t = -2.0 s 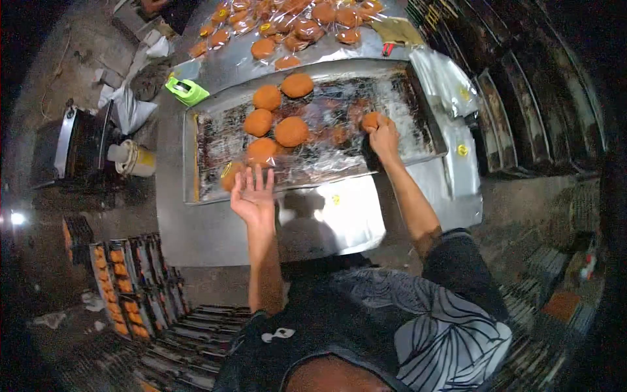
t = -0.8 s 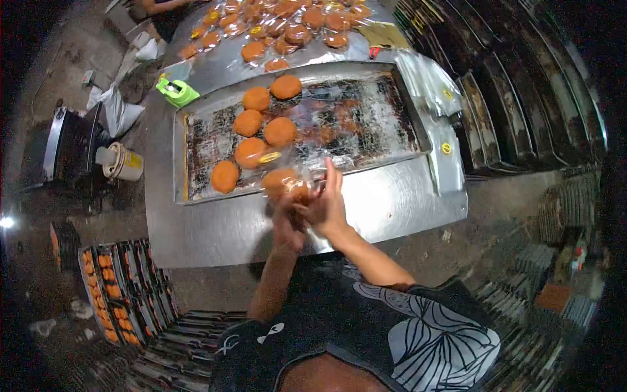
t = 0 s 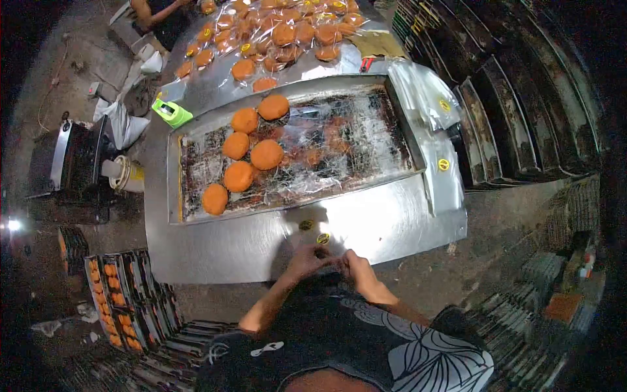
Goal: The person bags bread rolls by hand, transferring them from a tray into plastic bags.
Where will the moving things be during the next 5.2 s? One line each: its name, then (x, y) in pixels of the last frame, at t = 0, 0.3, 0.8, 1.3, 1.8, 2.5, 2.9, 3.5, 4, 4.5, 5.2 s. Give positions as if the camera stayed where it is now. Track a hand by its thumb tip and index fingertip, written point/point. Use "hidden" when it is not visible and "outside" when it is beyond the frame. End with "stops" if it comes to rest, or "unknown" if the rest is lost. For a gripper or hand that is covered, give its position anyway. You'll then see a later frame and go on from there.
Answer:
round bread roll: (266, 154) (266, 154) (249, 164) (218, 215) hidden hidden hidden hidden hidden hidden hidden
round bread roll: (238, 176) (238, 176) (238, 176) (238, 176) (238, 176) (238, 176) (238, 176) (238, 176) (213, 202) (249, 214) hidden
clear plastic bag with yellow label: (324, 245) (293, 197) (170, 218) (215, 215) hidden hidden hidden hidden hidden hidden hidden
clear plastic bag with yellow label: hidden hidden hidden hidden hidden (326, 253) (316, 240) (256, 199) (177, 224) (243, 214) hidden
left hand: (330, 256)/(328, 252) (312, 244)/(307, 231) (167, 222)/(170, 213) (223, 231)/(237, 221) (307, 257)/(309, 254) (322, 263)/(319, 256) (317, 259)/(317, 255) (257, 238)/(254, 223) (170, 229)/(175, 214) (243, 226)/(257, 216) (315, 270)/(314, 267)
right hand: (339, 268)/(337, 253) (323, 209)/(309, 199) (245, 185)/(244, 162) (231, 240)/(248, 211) (293, 263)/(296, 253) (338, 258)/(337, 259) (315, 269)/(316, 263) (276, 210)/(262, 204) (210, 218)/(200, 194) (259, 229)/(271, 207) (322, 280)/(324, 272)

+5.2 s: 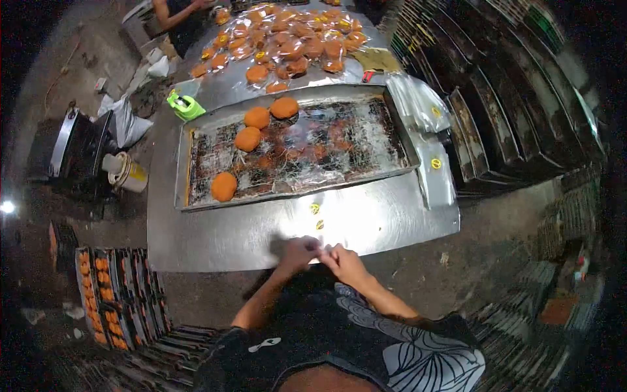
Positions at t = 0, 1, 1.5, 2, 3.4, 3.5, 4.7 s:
round bread roll: (223, 186) (212, 196) (268, 203) hidden hidden hidden hidden
round bread roll: (248, 138) (248, 138) (248, 138) (248, 138) (246, 174) (248, 171) hidden
clear plastic bag with yellow label: (320, 237) (172, 201) (265, 194) hidden hidden hidden hidden
clear plastic bag with yellow label: hidden hidden hidden (315, 222) (221, 152) (225, 155) hidden
left hand: (321, 250)/(319, 248) (168, 205)/(174, 196) (295, 237)/(295, 229) (320, 245)/(320, 243) (217, 163)/(234, 149) (231, 166)/(255, 155) (281, 186)/(278, 178)
right hand: (328, 258)/(329, 251) (201, 194)/(215, 178) (269, 164)/(273, 163) (317, 259)/(318, 256) (240, 185)/(234, 158) (245, 183)/(250, 155) (307, 156)/(294, 153)

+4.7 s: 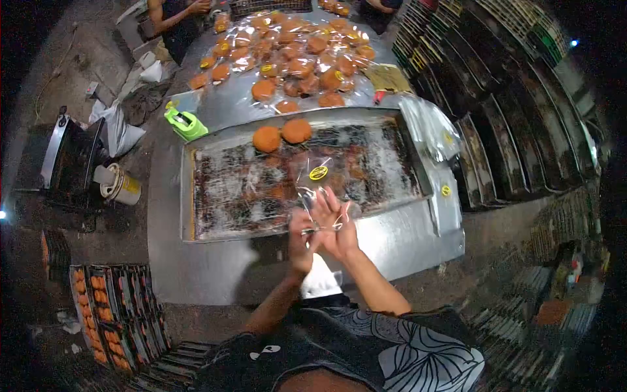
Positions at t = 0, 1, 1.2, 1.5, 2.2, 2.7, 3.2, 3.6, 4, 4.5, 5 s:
round bread roll: (297, 130) (284, 212) (284, 207) (314, 202) hidden hidden hidden hidden hidden hidden hidden
round bread roll: (266, 139) (266, 139) (266, 139) (266, 139) (266, 139) (266, 139) (218, 206) (263, 203) hidden hidden hidden
clear plastic bag with yellow label: (321, 191) (269, 196) (284, 198) (327, 195) hidden hidden hidden hidden hidden hidden hidden
clear plastic bag with yellow label: hidden hidden hidden hidden (347, 261) (230, 207) (180, 202) (260, 205) hidden hidden hidden
left hand: (310, 232)/(305, 222) (261, 204)/(273, 191) (277, 218)/(284, 202) (336, 265)/(333, 248) (350, 271)/(349, 268) (217, 207)/(223, 199) (175, 210)/(183, 196) (272, 229)/(280, 221) (276, 339)/(272, 324) outside outside
right hand: (340, 203)/(322, 195) (284, 232)/(289, 204) (290, 226)/(314, 191) (339, 178)/(337, 177) (351, 274)/(352, 271) (245, 195)/(247, 184) (212, 217)/(202, 185) (283, 183)/(279, 185) (236, 228)/(233, 221) outside outside

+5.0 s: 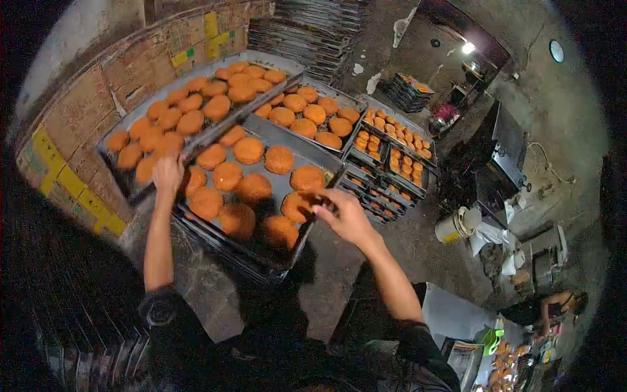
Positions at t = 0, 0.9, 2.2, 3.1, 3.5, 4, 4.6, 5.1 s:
metal baking tray of rolls: (196, 118) (217, 183) (419, 337) (419, 378) (419, 372) stops
round bread roll: hidden (220, 229) (447, 329) (440, 379) (440, 379) (440, 379) (442, 379) (462, 358)
clear plastic bag with yellow label: hidden hidden hidden hidden outside outside (458, 318) (468, 341)
left hand: (180, 158)/(174, 159) (232, 306)/(235, 290) (441, 332)/(440, 337) (433, 358)/(439, 355) outside outside (463, 316)/(461, 317) (471, 335)/(471, 337)
right hand: (317, 207)/(320, 190) (282, 227)/(301, 213) (435, 377)/(428, 391) outside outside outside (447, 368)/(453, 381) (457, 361)/(475, 366)

